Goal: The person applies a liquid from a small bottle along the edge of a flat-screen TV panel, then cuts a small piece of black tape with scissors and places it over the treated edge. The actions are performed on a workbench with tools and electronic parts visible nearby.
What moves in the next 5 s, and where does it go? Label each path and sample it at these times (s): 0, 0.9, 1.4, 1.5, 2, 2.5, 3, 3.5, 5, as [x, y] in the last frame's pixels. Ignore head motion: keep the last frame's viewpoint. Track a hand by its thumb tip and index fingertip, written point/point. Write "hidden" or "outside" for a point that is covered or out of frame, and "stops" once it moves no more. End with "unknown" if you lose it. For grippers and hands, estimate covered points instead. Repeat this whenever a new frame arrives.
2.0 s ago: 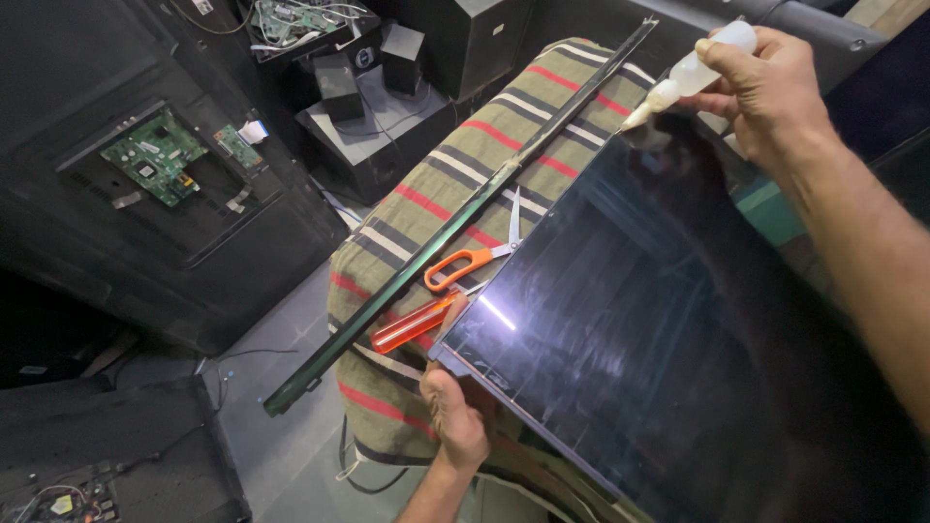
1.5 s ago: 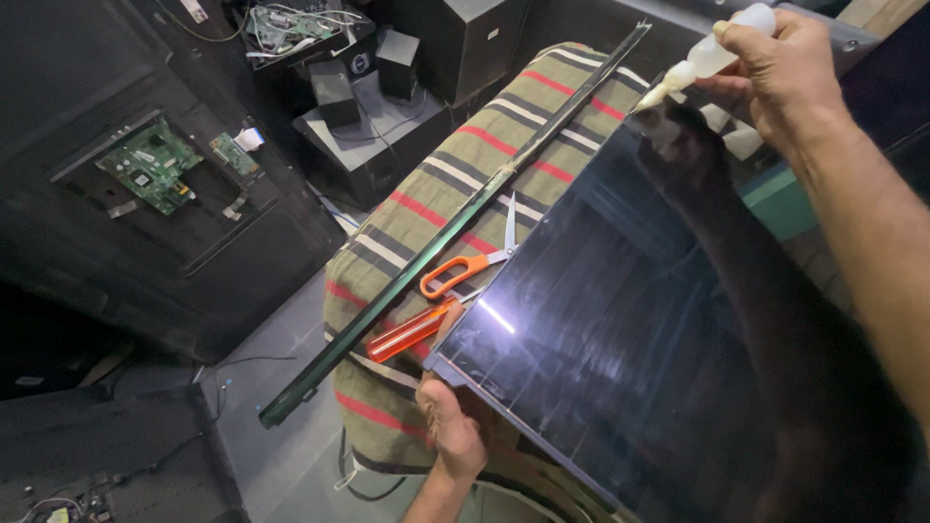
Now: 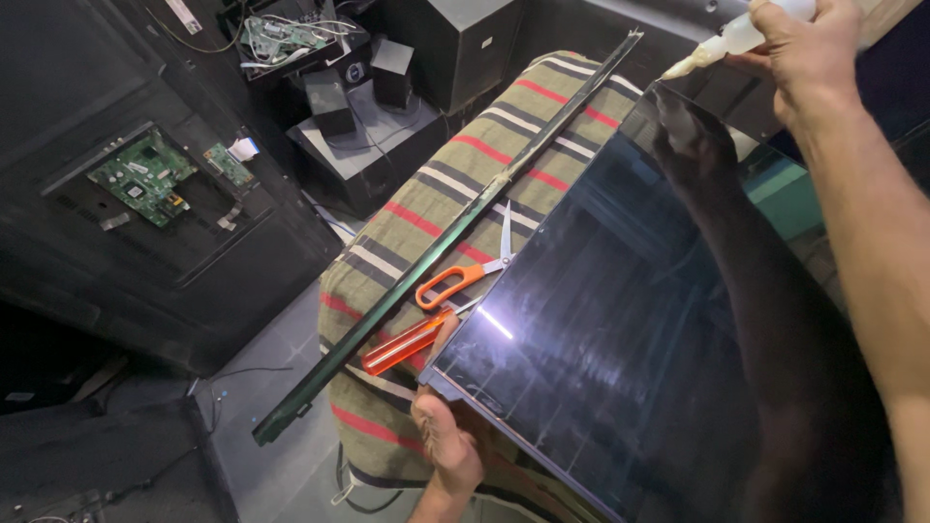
small white squeeze bottle: [738, 33] [771, 5] [521, 102] [477, 133] [423, 193] [415, 206] [394, 231] [392, 246] [392, 246]
flat-screen TV panel: [719, 349] [751, 339] [843, 342] stops
left hand: [421, 400]/[451, 330] [430, 379]/[458, 312] [329, 306]/[356, 258] [335, 266]/[358, 227] [425, 241]/[412, 187] [435, 244]/[396, 204] [446, 269]/[394, 189] [435, 502]/[425, 451] outside
right hand: [754, 6]/[756, 4] outside [550, 79]/[516, 84] [495, 127]/[485, 103] [419, 226]/[420, 174] outside/[372, 483] [533, 474]/[552, 420] outside outside

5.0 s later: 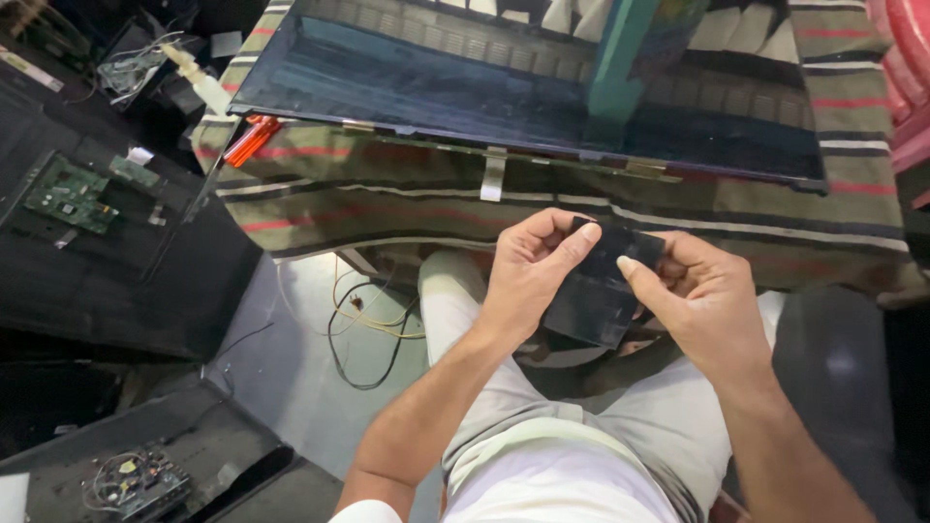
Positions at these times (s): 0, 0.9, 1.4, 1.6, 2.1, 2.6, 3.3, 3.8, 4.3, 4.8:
orange-handled scissors: [262, 119] [262, 119] [262, 119] [262, 119] [249, 96] [262, 90] [258, 175] [547, 163] [858, 256] [922, 278]
small black film piece: [603, 283] [532, 272] [284, 289] [234, 262] [232, 212] [226, 208] [242, 190] [536, 108] [907, 213] outside
left hand: [590, 234]/[598, 233] [516, 229]/[519, 224] [268, 272]/[268, 263] [212, 241]/[217, 240] [212, 191]/[217, 184] [206, 186]/[213, 181] [208, 160]/[227, 154] [525, 66]/[534, 67] outside outside
right hand: [627, 265]/[625, 252] [542, 204]/[547, 224] [284, 211]/[267, 183] [236, 174]/[211, 134] [256, 159]/[261, 136] [236, 117]/[247, 108] [301, 245]/[269, 230] [596, 203]/[603, 173] [847, 289]/[850, 259] [885, 304]/[891, 283]

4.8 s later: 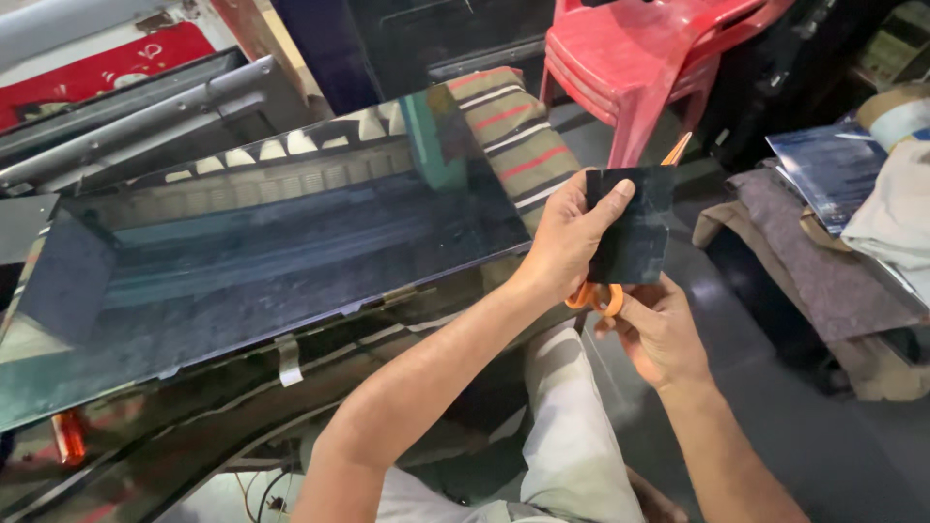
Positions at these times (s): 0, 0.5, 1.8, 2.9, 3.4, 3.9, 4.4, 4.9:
orange-handled scissors: [618, 264] [671, 294] [668, 304] [646, 299] [647, 300] [644, 299] [632, 287] [628, 285]
small black film piece: [629, 225] [624, 180] [634, 202] [614, 196] [614, 203] [613, 205] [594, 195] [596, 206]
left hand: [626, 185]/[629, 192] [617, 144]/[626, 141] [632, 168]/[643, 170] [623, 185]/[623, 183] [626, 207]/[622, 196] [627, 218]/[620, 214] [611, 207]/[607, 199] [607, 215]/[602, 208]
right hand: [615, 292]/[610, 274] [657, 335]/[648, 291] [655, 347]/[645, 308] [632, 341]/[629, 308] [635, 340]/[629, 316] [635, 341]/[626, 308] [621, 328]/[617, 295] [618, 329]/[614, 294]

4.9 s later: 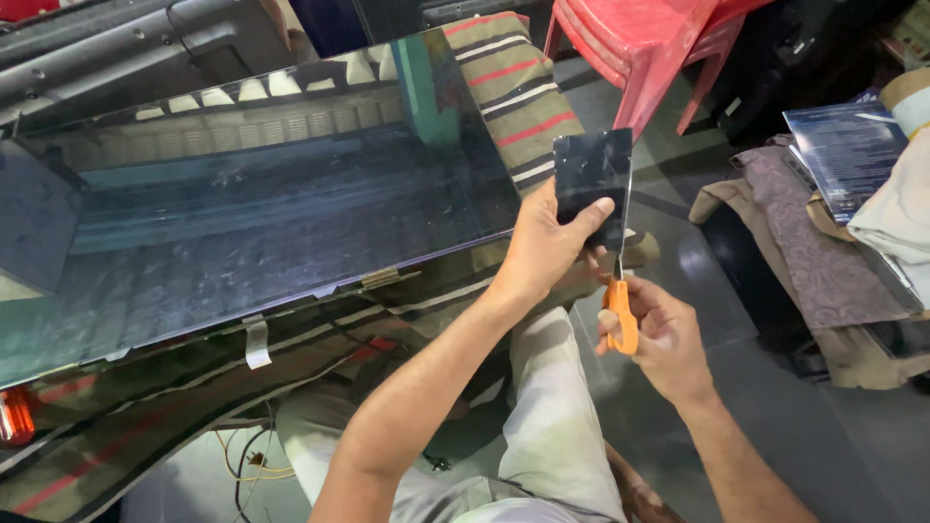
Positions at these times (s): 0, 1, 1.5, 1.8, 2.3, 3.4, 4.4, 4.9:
orange-handled scissors: [619, 276] [620, 273] [620, 276] [616, 275] [615, 265] [677, 209] [718, 209] [636, 281]
small black film piece: [593, 187] [590, 204] [588, 223] [584, 224] [583, 226] [574, 251] [595, 215] [562, 182]
left hand: [604, 199]/[600, 190] [605, 212]/[604, 212] [603, 191]/[602, 193] [602, 193]/[603, 196] [601, 195]/[602, 197] [619, 240]/[618, 249] [623, 224]/[621, 235] [595, 178]/[597, 206]
right hand: [604, 322]/[603, 283] [605, 314]/[603, 272] [606, 319]/[605, 282] [604, 316]/[604, 278] [603, 305]/[599, 268] [635, 249]/[652, 213] [658, 232]/[691, 204] [617, 317]/[610, 279]

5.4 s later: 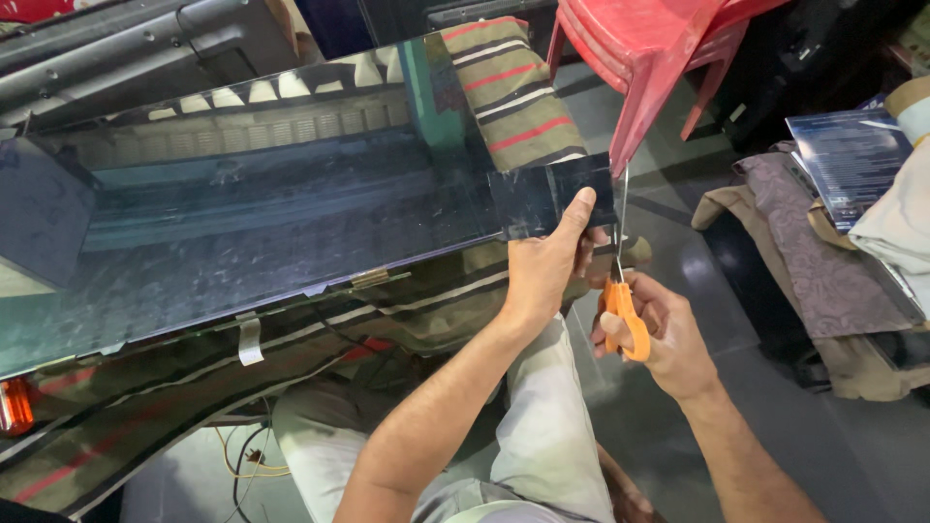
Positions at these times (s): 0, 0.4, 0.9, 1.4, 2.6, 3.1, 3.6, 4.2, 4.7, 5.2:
orange-handled scissors: [619, 280] [614, 282] [613, 277] [612, 277] [614, 276] [612, 276] [606, 278] [611, 270] [614, 263] [628, 240]
small black film piece: [552, 198] [551, 198] [553, 203] [550, 202] [554, 200] [553, 202] [549, 200] [557, 205] [562, 212] [554, 216]
left hand: [587, 195]/[590, 216] [585, 196]/[592, 221] [585, 196]/[592, 216] [582, 197]/[591, 224] [589, 197]/[594, 222] [589, 200]/[596, 229] [586, 200]/[590, 224] [596, 207]/[594, 228] [599, 215]/[596, 237] [593, 219]/[587, 238]
right hand: [606, 319]/[597, 290] [604, 320]/[593, 290] [601, 313]/[595, 297] [599, 313]/[592, 293] [603, 312]/[597, 301] [600, 311]/[594, 296] [591, 313]/[585, 285] [597, 304]/[594, 278] [596, 294]/[591, 277] [605, 277]/[603, 256]

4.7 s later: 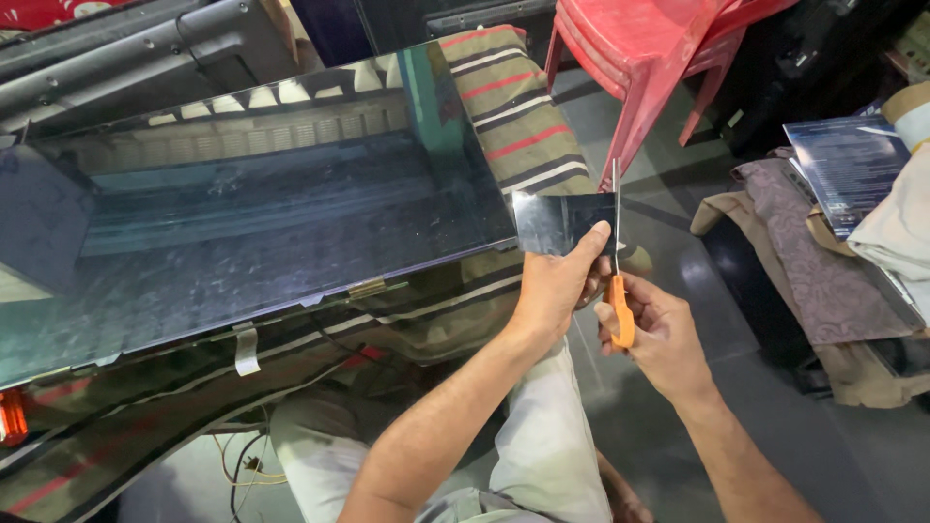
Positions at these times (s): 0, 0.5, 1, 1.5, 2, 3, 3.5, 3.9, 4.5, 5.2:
orange-handled scissors: [618, 275] [632, 252] [576, 201] [564, 200] [561, 206] [548, 211] stops
small black film piece: [565, 224] [558, 228] [562, 238] [553, 260] [538, 279] [524, 312] [583, 282] [548, 320] [525, 345] [525, 290]
left hand: [602, 227]/[600, 248] [596, 231]/[590, 250] [588, 258]/[577, 279] [572, 293]/[565, 295] [551, 312]/[546, 314] [490, 296]/[493, 298] [475, 294]/[482, 315] [481, 270]/[507, 253] [476, 316]/[476, 324] [427, 278]/[416, 260]
right hand: [600, 306]/[594, 289] [609, 289]/[607, 267] [574, 222]/[585, 203] [562, 224]/[576, 211] [570, 234]/[570, 227] [542, 299]/[537, 299] [603, 259]/[596, 253] [560, 288]/[545, 281] [575, 312]/[540, 318] [529, 287]/[528, 296]

